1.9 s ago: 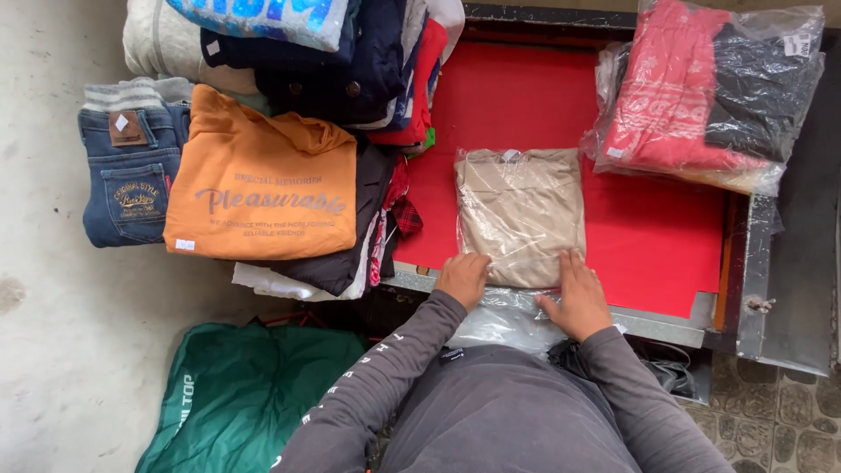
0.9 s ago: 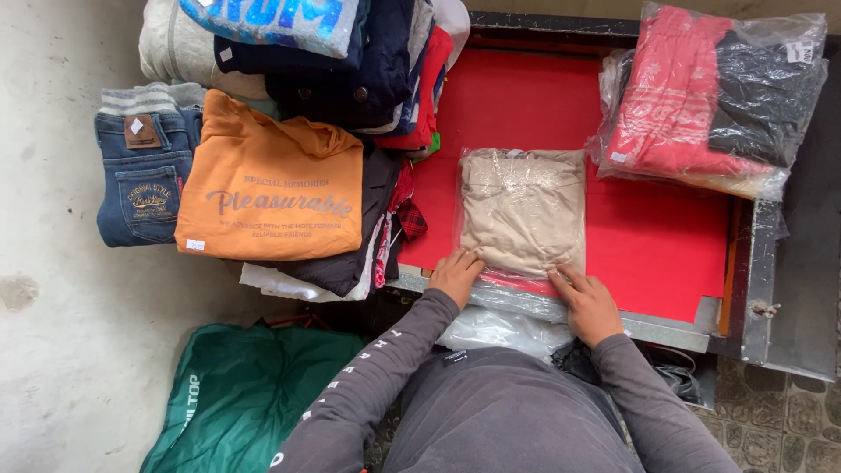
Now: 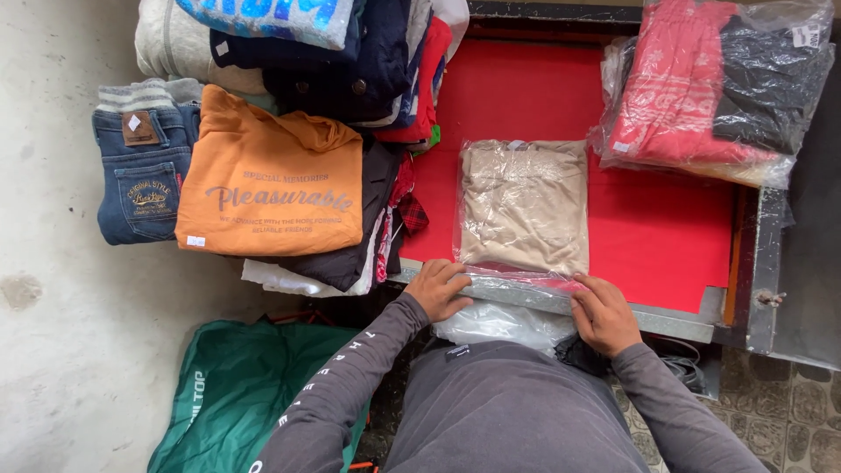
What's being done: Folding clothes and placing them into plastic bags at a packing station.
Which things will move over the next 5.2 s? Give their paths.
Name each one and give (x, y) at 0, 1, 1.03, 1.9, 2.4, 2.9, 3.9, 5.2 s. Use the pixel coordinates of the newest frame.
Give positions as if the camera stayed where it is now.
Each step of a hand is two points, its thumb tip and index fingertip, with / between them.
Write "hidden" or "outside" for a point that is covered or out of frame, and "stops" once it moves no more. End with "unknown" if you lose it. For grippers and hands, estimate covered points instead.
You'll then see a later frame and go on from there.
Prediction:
beige garment in clear plastic bag: (524, 210) (528, 218) (529, 219) (528, 220) (528, 232) (528, 228) stops
left hand: (472, 298)/(467, 283) (464, 288)/(475, 269) (463, 288)/(475, 269) (478, 296)/(479, 292) (465, 271)/(462, 277) (462, 255)/(468, 265) (471, 255)/(473, 236) (509, 257)/(492, 235)
right hand: (573, 301)/(574, 297) (583, 272)/(581, 270) (584, 271)/(581, 270) (587, 275)/(584, 275) (584, 277)/(582, 277) (581, 294)/(581, 289) (574, 262)/(582, 270) (556, 264)/(588, 247)

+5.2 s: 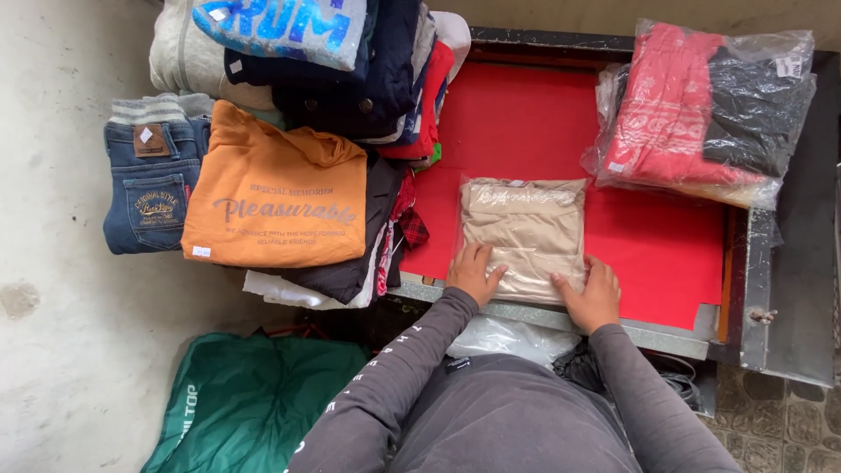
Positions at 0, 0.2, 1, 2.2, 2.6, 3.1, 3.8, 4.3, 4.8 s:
beige garment in clear plastic bag: (523, 239) (524, 242) (532, 247) (528, 247) (528, 248) (526, 245) (530, 250) (530, 233) (617, 159)
left hand: (508, 269)/(491, 248) (504, 260)/(490, 241) (466, 233)/(465, 248) (523, 269)/(514, 235) (523, 268)/(514, 235) (512, 262)/(503, 232) (490, 276)/(472, 265) (526, 284)/(523, 278) (500, 321)/(491, 331)
right hand: (554, 277)/(585, 261) (559, 269)/(573, 262) (510, 292)/(516, 274) (526, 272)/(537, 243) (527, 272)/(538, 242) (531, 273)/(548, 242) (564, 277)/(599, 259) (516, 299)/(541, 254) (659, 222)/(662, 188)

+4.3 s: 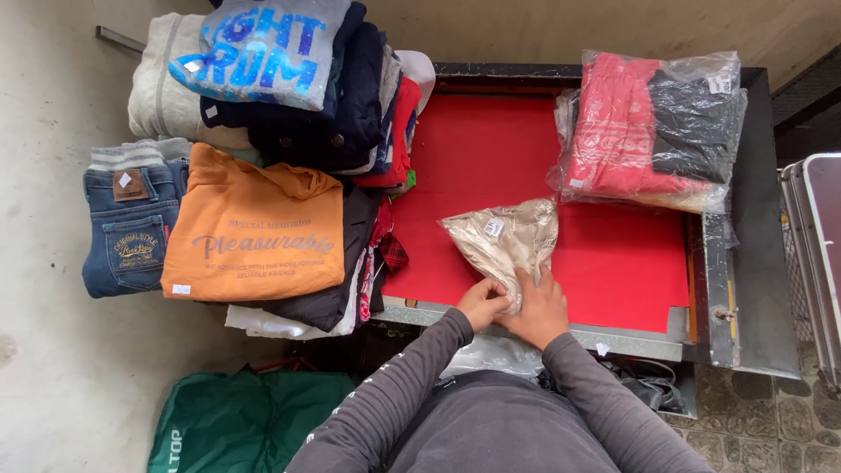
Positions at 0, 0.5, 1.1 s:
beige garment in clear plastic bag: (507, 250) (575, 176) (670, 115)
left hand: (508, 300)/(505, 294) (484, 338)/(477, 349) (472, 355)/(451, 354)
right hand: (498, 315)/(518, 270) (618, 232)/(617, 201) (679, 161)/(701, 132)

